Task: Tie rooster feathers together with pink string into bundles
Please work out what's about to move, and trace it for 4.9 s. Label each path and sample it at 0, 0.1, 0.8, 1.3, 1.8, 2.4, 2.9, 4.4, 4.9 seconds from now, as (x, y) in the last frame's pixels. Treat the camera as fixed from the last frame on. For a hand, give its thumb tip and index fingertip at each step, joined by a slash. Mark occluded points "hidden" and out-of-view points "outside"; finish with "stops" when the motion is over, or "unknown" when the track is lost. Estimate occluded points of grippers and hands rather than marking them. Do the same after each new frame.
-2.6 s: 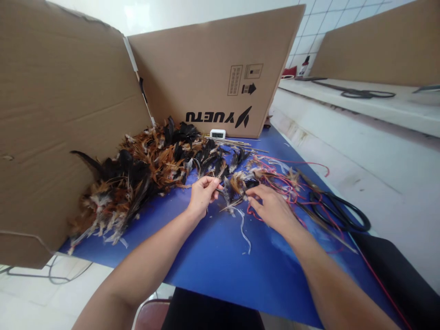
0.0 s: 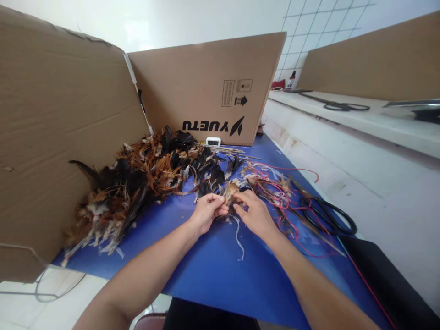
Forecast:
small bundle of brown rooster feathers: (229, 194) (230, 194) (223, 188) (230, 198) (230, 196) (220, 187) (222, 186) (221, 186) (229, 191)
left hand: (227, 197)/(224, 202) (227, 197)/(224, 202) (220, 193)/(218, 196) (225, 198)/(225, 202) (223, 197)/(223, 202) (217, 190)/(215, 195) (217, 190)/(216, 195) (214, 188)/(211, 193) (221, 193)/(218, 197)
right hand: (235, 204)/(230, 199) (233, 206)/(228, 204) (240, 198)/(234, 198) (237, 202)/(235, 203) (242, 198)/(239, 197) (235, 205)/(232, 207) (240, 200)/(237, 201) (240, 198)/(238, 200) (230, 205)/(228, 205)

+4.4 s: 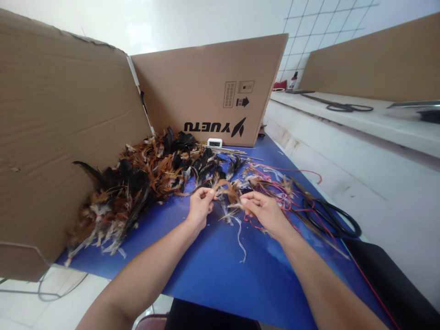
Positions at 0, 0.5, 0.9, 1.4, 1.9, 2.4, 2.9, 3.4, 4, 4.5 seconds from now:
small bundle of brown rooster feathers: (223, 187) (231, 193) (235, 199) (237, 198) (238, 202) (239, 201) (238, 199) (239, 198) (242, 200) (242, 199)
left hand: (216, 189)/(213, 194) (223, 194)/(220, 198) (229, 198)/(226, 203) (230, 198)/(227, 203) (230, 199)/(227, 204) (232, 200)/(228, 205) (234, 201)/(231, 209) (232, 201)/(230, 209) (238, 204)/(234, 211) (237, 205)/(234, 211)
right hand: (242, 199)/(240, 201) (232, 206)/(230, 206) (230, 205)/(228, 205) (235, 200)/(233, 200) (234, 205)/(229, 204) (239, 203)/(234, 204) (238, 203)/(234, 204) stops

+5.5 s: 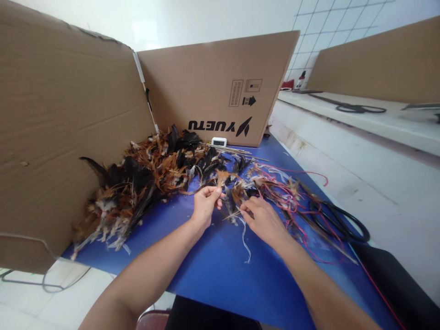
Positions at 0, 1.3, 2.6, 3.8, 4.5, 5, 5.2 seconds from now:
small bundle of brown rooster feathers: (223, 180) (233, 186) (248, 198) (252, 199) stops
left hand: (223, 188)/(221, 191) (230, 194)/(227, 197) (233, 207)/(237, 207) stops
right hand: (244, 209)/(242, 213) (255, 198)/(250, 192) (251, 197)/(246, 199) (247, 198)/(246, 204) (245, 199)/(245, 206) stops

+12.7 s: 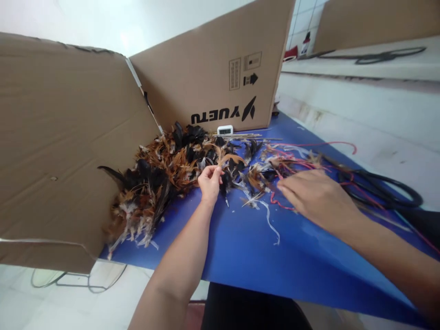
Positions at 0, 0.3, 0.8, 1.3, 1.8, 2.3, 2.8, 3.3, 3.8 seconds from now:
small bundle of brown rooster feathers: (224, 159) (228, 161) (231, 160) (223, 157) (231, 158) (249, 165) (292, 162) (259, 161) (284, 171)
short white string: (269, 222) (269, 222) (287, 181) (307, 155) hidden hidden hidden hidden hidden
pink string: (282, 191) (282, 191) (282, 191) (282, 191) (300, 186) (302, 184) (310, 188) (298, 196) (301, 200)
left hand: (221, 166)/(220, 170) (223, 168)/(223, 172) (224, 168)/(223, 171) (219, 167)/(218, 170) (225, 167)/(224, 171) (244, 174)/(241, 178) (292, 177)/(282, 181) (265, 173)/(259, 178) (279, 180)/(273, 184)

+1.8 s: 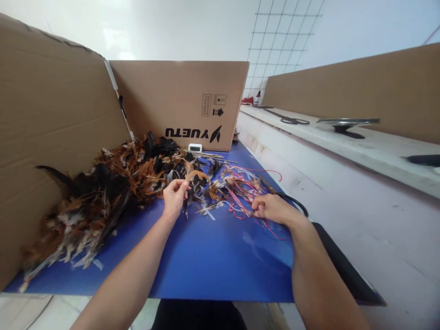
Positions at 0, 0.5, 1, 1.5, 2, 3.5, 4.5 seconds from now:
small bundle of brown rooster feathers: (195, 174) (207, 181) (236, 183) (215, 180) (232, 189) (225, 187) (227, 189)
pink string: (242, 203) (246, 201) (253, 204) (243, 211) (242, 214) stops
left hand: (188, 182)/(187, 184) (203, 189)/(200, 192) (235, 194)/(230, 197) (218, 190)/(215, 194) (227, 196)/(224, 199) (226, 199)/(224, 201) (228, 201)/(226, 205)
right hand: (258, 213)/(255, 212) (248, 200)/(249, 202) (243, 198)/(244, 200) (245, 194)/(247, 197) (238, 201)/(240, 204) (228, 194)/(227, 195) (227, 196)/(227, 196)

